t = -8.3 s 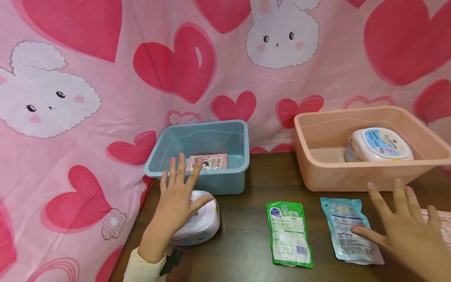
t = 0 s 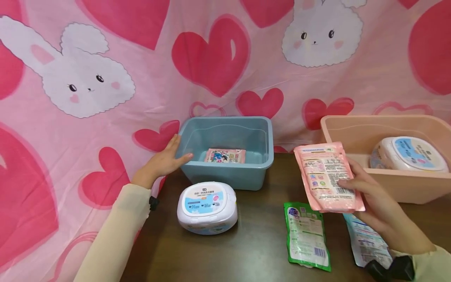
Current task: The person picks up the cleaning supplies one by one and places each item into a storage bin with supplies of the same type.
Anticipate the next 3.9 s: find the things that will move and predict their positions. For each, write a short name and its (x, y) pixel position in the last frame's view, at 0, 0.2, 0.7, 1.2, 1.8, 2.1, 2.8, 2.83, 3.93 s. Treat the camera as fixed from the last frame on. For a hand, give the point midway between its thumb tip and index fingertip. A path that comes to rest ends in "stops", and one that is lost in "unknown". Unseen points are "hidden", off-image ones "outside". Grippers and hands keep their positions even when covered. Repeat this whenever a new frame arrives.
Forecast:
pink detergent pouch: (324, 170) (314, 166) (286, 145) (280, 139) (279, 136) (277, 135) (245, 159) stops

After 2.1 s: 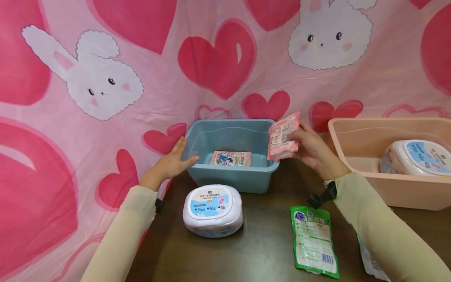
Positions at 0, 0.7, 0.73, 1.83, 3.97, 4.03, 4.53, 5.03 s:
pink detergent pouch: (283, 137) (252, 161) stops
light blue detergent pouch: (369, 259) (369, 259) (369, 259) (369, 259) (385, 245) (383, 244) (385, 242) (381, 239)
right hand: (291, 123) (304, 116) (304, 117) (345, 175) (400, 244) (398, 242) (400, 233) (393, 225)

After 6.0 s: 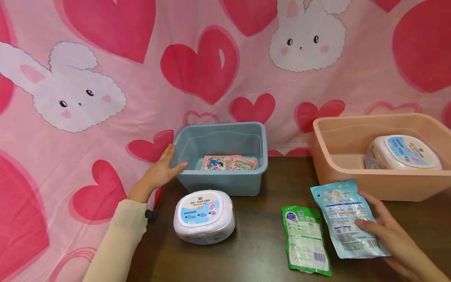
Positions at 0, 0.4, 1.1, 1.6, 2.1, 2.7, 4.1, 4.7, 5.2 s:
light blue detergent pouch: (348, 219) (344, 215) (329, 208) (317, 188) (300, 169) (279, 152) (266, 144) (241, 163) (241, 163)
right hand: (363, 207) (358, 201) (343, 193) (332, 175) (313, 155) (290, 141) (279, 132) (278, 123) (281, 146)

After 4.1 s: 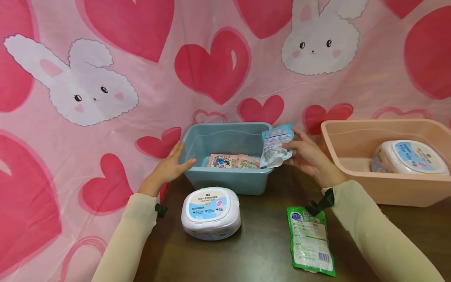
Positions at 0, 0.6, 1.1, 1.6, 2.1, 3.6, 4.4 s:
light blue detergent pouch: (276, 146) (252, 164) stops
right hand: (288, 134) (288, 125) (291, 148) (307, 189) (339, 221) (330, 236) (333, 252)

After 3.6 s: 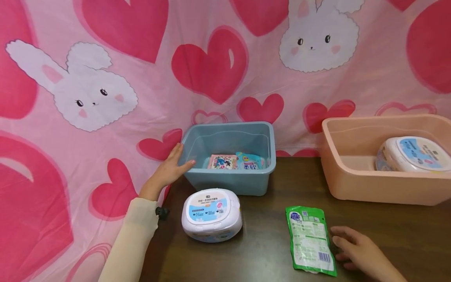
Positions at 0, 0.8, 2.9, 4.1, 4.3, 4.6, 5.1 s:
green detergent pouch: (310, 240) (310, 240) (316, 233) (321, 197) (319, 191) (317, 185) (312, 181)
right hand: (334, 236) (336, 253) (324, 222) (336, 187) (333, 181) (329, 176) (326, 170)

